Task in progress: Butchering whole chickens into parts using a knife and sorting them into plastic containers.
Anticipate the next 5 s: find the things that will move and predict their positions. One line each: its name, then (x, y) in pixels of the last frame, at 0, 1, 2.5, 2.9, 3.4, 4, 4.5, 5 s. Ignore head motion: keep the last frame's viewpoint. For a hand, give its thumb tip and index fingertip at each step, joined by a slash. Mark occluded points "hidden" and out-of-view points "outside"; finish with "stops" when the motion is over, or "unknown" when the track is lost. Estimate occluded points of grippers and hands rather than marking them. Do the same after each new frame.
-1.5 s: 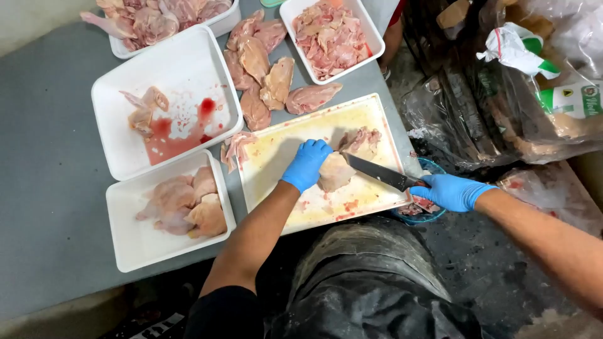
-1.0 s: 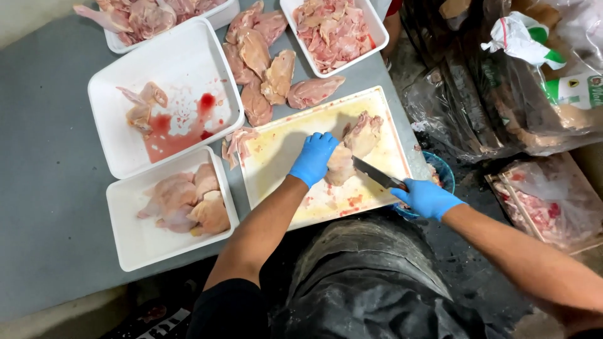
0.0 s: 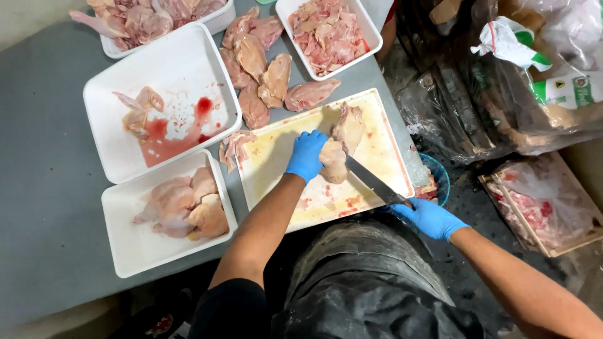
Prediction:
large knife with wooden handle: (377, 186) (372, 173) (402, 194) (405, 183) (380, 160) (366, 171) (376, 174) (374, 188)
chicken carcass: (348, 129) (352, 130) (355, 145) (348, 137) (343, 169) (339, 162) (336, 159) (333, 169)
chicken leg quarter: (333, 160) (338, 159) (184, 184) stops
left hand: (314, 160)/(324, 147) (329, 161)/(328, 148) (195, 191)/(171, 192) (341, 162)/(333, 150) (339, 192)/(330, 175) (340, 187)/(327, 173) (341, 182)/(319, 160) (341, 164)/(342, 156)
right hand: (395, 205)/(406, 215) (383, 185)/(397, 200) (419, 221)/(424, 225) (425, 212)/(433, 204) (399, 173)/(412, 191) (380, 185)/(392, 204) (395, 195)/(407, 212) (397, 208)/(410, 226)

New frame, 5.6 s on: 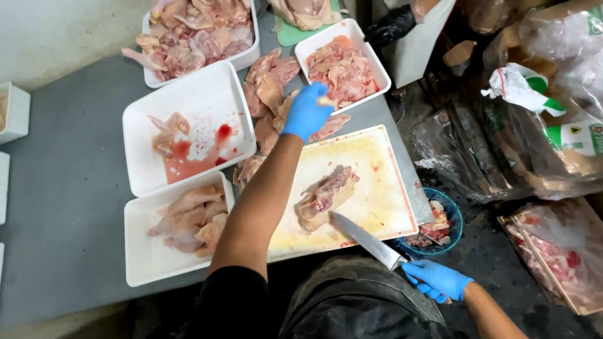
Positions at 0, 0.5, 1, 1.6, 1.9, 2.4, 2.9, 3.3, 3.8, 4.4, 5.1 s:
large knife with wooden handle: (375, 247) (379, 225) (375, 218) (366, 228) (353, 224) (370, 239) (355, 241) (356, 242) (350, 233) (356, 237) (405, 217)
chicken carcass: (326, 197) (329, 195) (330, 201) (333, 202) (336, 198) (329, 194) (332, 196) (330, 194) (331, 192) (328, 200) (324, 181)
small chicken meat scrap: hidden hidden hidden hidden hidden hidden hidden hidden (312, 205) (322, 109) hidden
left hand: (327, 105)/(326, 92) (332, 212)/(324, 196) (334, 213)/(328, 213) (326, 219)/(322, 220) (329, 217)/(328, 215) (327, 213)/(325, 209) (324, 216)/(322, 214) (314, 207)/(314, 204) (312, 207)/(312, 204) (316, 114)/(320, 102) (319, 201)/(315, 182)
right hand: (400, 263)/(417, 278) (398, 252)/(395, 256) (393, 244)/(401, 249) (391, 256)/(401, 254) (372, 247)/(389, 239) (395, 259)/(409, 272) (372, 253)/(390, 270) (378, 253)/(395, 267) (371, 247)/(387, 263) (379, 252)/(394, 267) (420, 247)/(421, 247)

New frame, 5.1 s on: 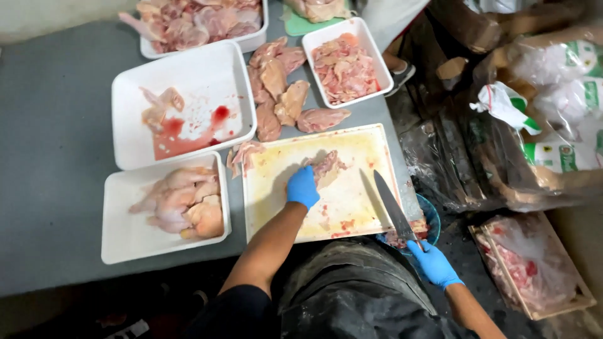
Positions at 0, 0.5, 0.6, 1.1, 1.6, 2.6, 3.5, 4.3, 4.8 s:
large knife with wooden handle: (396, 213) (378, 214) (377, 216) (360, 220) (358, 220) (352, 220) (357, 209) stops
chicken carcass: (322, 170) (316, 188) (311, 190) (306, 193) (313, 189) (315, 191) (309, 193) (305, 195) (317, 191)
left hand: (312, 191)/(310, 172) (324, 202)/(319, 180) (327, 195)/(321, 182) (329, 191)/(326, 186) (302, 211)/(296, 179) (301, 204)/(296, 182) (321, 195)/(317, 190) (307, 116)/(303, 88) (308, 199)/(295, 187)
right hand: (408, 241)/(408, 242) (391, 241)/(396, 242) (390, 244)/(396, 246) (376, 249)/(378, 257) (372, 243)/(378, 263) (364, 234)/(376, 250) (369, 234)/(378, 241) (367, 235)/(373, 240) (372, 239)/(380, 240)

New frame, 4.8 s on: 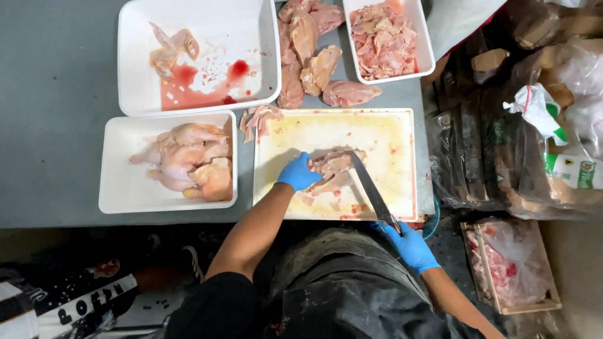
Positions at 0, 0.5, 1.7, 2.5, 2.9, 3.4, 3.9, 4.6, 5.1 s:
large knife with wooden handle: (375, 196) (376, 188) (379, 187) (376, 169) (389, 161) (404, 157) (392, 157) (356, 197) (363, 187)
chicken carcass: (332, 169) (330, 163) (349, 179) (348, 183) (353, 179) (365, 180) (332, 159) (342, 186) (326, 178)
bony chicken rib piece: hidden hidden hidden hidden hidden hidden (360, 152) (372, 183) (367, 169)
left hand: (323, 178)/(309, 162) (323, 177)/(309, 168) (344, 175)/(330, 192) (350, 180)/(328, 177) (341, 183)/(327, 184) (342, 192)/(337, 192) (329, 196)/(312, 178) (342, 220)/(326, 199) (322, 200)/(310, 189)
right hand: (382, 227)/(388, 229) (384, 229)/(392, 226) (387, 225)/(391, 226) (376, 209)/(386, 205) (394, 198)/(400, 194) (407, 196)/(412, 197) (381, 196)/(386, 200) (352, 238)/(352, 234) (381, 217)/(384, 207)

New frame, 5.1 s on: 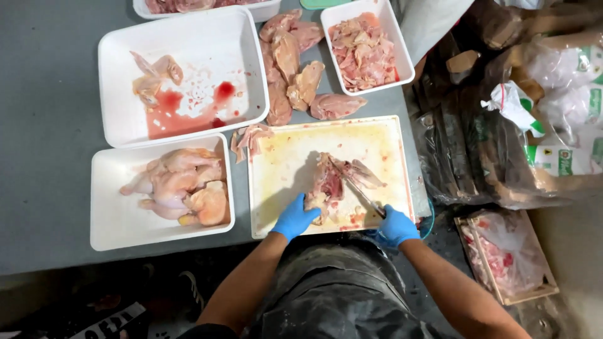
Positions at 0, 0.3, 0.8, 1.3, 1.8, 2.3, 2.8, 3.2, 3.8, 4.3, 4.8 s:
large knife with wooden handle: (361, 192) (444, 141) (359, 195) (372, 204) (395, 205) (390, 219) (352, 173) stops
chicken carcass: (325, 186) (327, 190) (312, 188) (316, 178) (318, 176) (310, 184) (308, 184) (312, 184) (316, 182) (317, 176) (320, 173)
bony chicken rib piece: (364, 174) (392, 193) stops
left hand: (323, 210)/(310, 199) (327, 222)/(313, 210) (297, 205)/(291, 198) (297, 201)/(305, 186) (293, 213)/(305, 191) (290, 222)/(298, 198) (290, 224)/(294, 202) (295, 223)/(298, 202) (297, 218)/(300, 200) (298, 211)/(300, 194) (304, 208)/(305, 186)
right hand: (383, 220)/(384, 210) (371, 200)/(374, 203) (379, 229)/(382, 220) (378, 242)/(387, 234) (398, 250)/(404, 247) (404, 255)/(409, 252) (384, 218)/(385, 197) (392, 284)/(401, 281) (367, 337)/(374, 338) outside/(367, 336) outside

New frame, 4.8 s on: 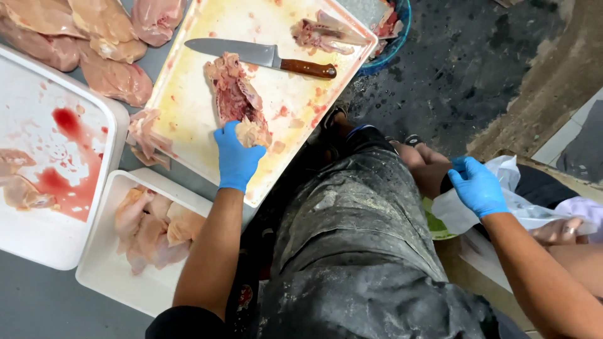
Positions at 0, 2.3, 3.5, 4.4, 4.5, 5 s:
large knife with wooden handle: (262, 56) (262, 56) (293, 50) (265, 122) (281, 121) (293, 114)
chicken carcass: (237, 99) hidden (217, 94) (224, 116) (226, 117) (228, 125)
thin white plastic bag: (490, 200) (546, 145) hidden hidden hidden hidden
bit of chicken skin: hidden hidden hidden hidden (254, 129) (237, 158)
right hand: (453, 173)/(455, 164) (419, 193)/(419, 196) (348, 77)/(345, 64) (301, 120)/(309, 104) (314, 115)/(323, 96) (340, 108)/(347, 89)

